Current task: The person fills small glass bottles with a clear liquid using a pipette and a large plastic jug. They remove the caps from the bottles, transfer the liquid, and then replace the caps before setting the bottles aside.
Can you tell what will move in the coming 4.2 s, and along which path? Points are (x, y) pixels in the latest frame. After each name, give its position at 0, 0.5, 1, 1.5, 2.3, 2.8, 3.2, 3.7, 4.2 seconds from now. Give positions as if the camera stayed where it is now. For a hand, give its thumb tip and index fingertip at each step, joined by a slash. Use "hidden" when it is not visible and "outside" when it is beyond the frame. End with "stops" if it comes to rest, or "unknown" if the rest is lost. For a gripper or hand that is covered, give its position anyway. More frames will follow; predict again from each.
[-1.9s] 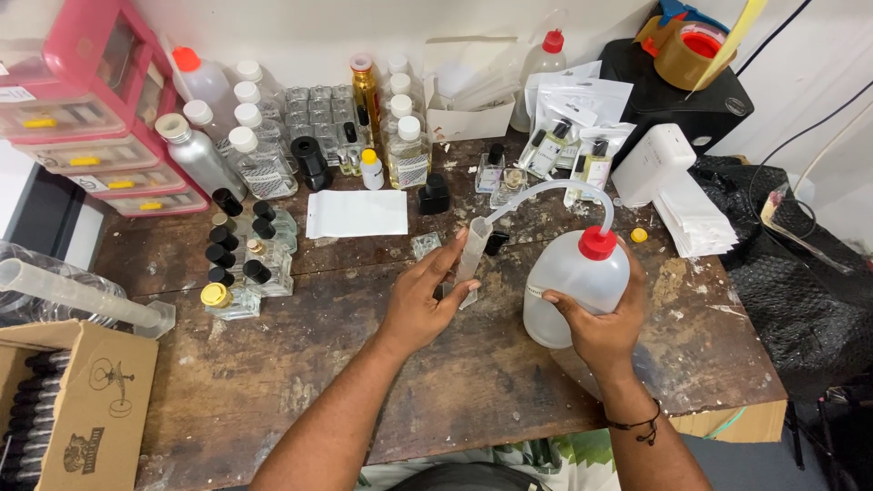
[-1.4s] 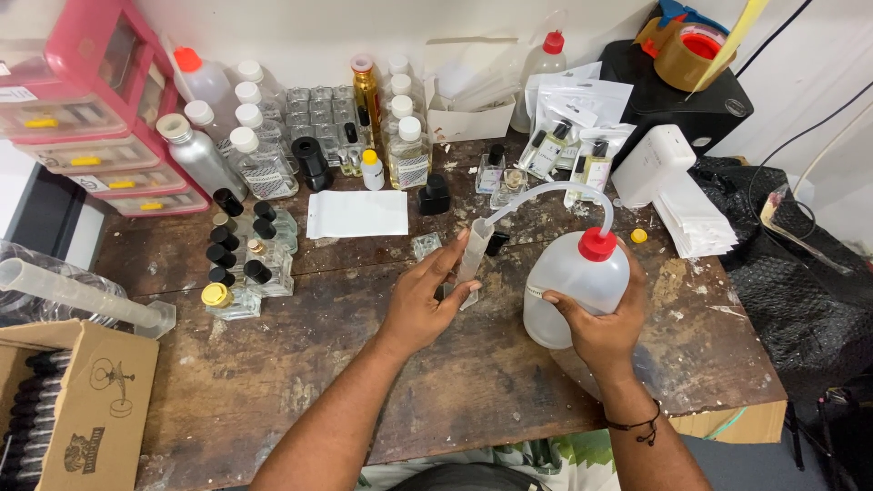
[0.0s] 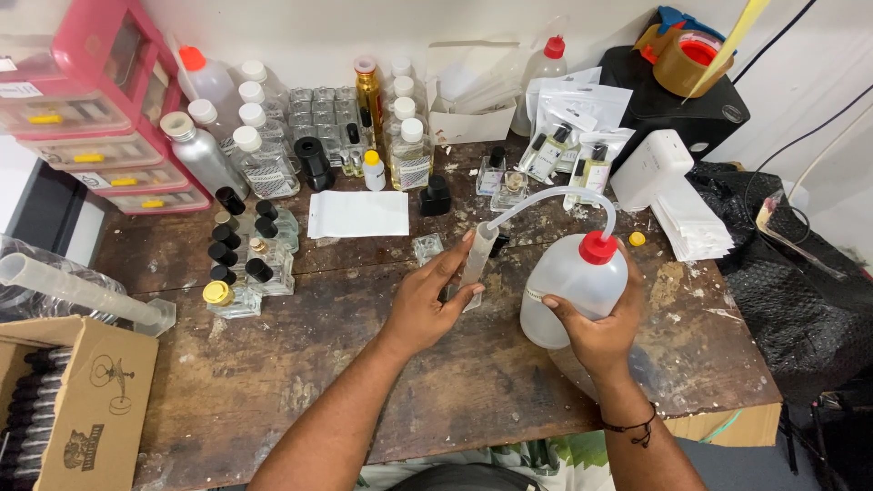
large plastic squeeze bottle with red cap and curved spout: (573, 286) (572, 285) (572, 285) (572, 285) (572, 283) (614, 216) stops
small clear plastic measuring cylinder: (475, 262) (472, 259) (471, 259) (471, 259) (472, 260) (471, 260) (472, 258) (481, 272) (509, 235)
left hand: (480, 285)/(472, 227) (477, 284)/(466, 225) (477, 284)/(466, 225) (476, 282)/(466, 225) (477, 283)/(466, 226) (471, 282)/(462, 231) (468, 282)/(465, 230) (472, 292)/(479, 238) (447, 266)/(423, 204)
right hand: (543, 295)/(619, 243) (543, 295)/(616, 246) (544, 293)/(616, 245) (546, 294)/(615, 247) (544, 290)/(619, 247) (586, 216)/(673, 192) (614, 246)/(707, 214) (480, 284)/(485, 257) (510, 243)/(511, 228)

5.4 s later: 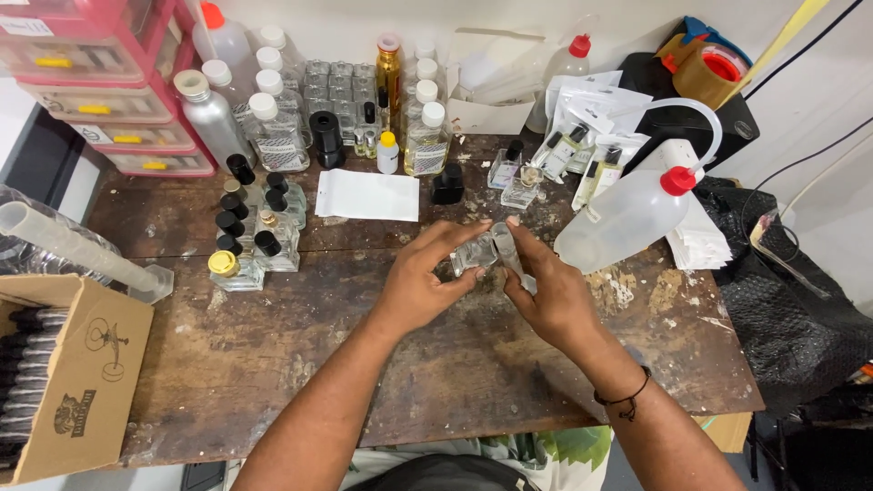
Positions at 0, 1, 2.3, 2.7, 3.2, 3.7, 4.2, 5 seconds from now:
small clear plastic measuring cylinder: (509, 255) (516, 252) (541, 255) (543, 255) stops
left hand: (478, 273)/(486, 227) (481, 276)/(492, 236) (485, 280)/(492, 242) stops
right hand: (514, 274)/(516, 220) (538, 273)/(509, 235) (551, 273)/(512, 241) (553, 273)/(511, 241) (558, 271)/(512, 242) stops

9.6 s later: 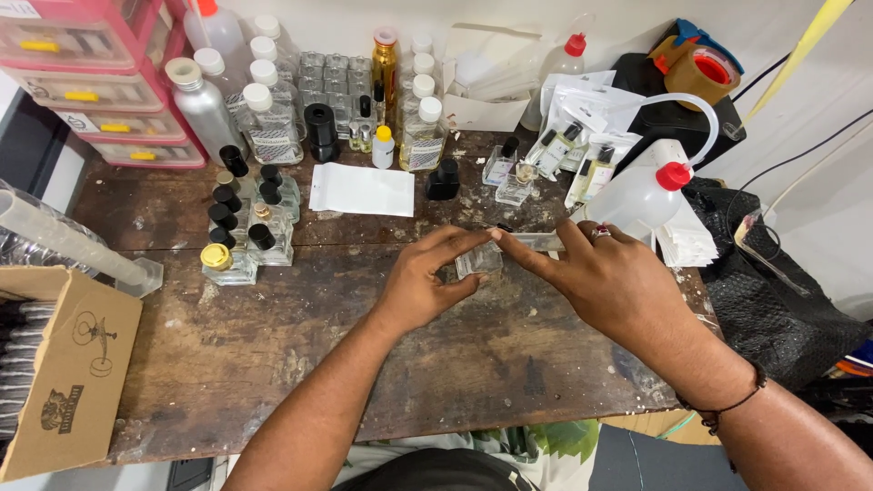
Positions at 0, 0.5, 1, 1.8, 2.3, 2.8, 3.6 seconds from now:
small clear plastic measuring cylinder: (544, 241) (545, 241) (544, 241) (545, 242) (545, 240) (544, 240) (520, 223)
small square uncapped glass bottle: (479, 261) (479, 260) (479, 260) (480, 260) (479, 261) (479, 261) (471, 241)
left hand: (478, 275)/(488, 238) (478, 274)/(490, 236) (478, 271)/(491, 233) (481, 274)/(490, 232) (482, 277)/(486, 231) (485, 277)/(486, 232) (472, 266)/(462, 204)
right hand: (567, 253)/(502, 235) (567, 255)/(503, 237) (567, 252)/(501, 234) (574, 253)/(502, 234) (587, 254)/(499, 235) (586, 251)/(499, 233) (561, 240)/(518, 205)

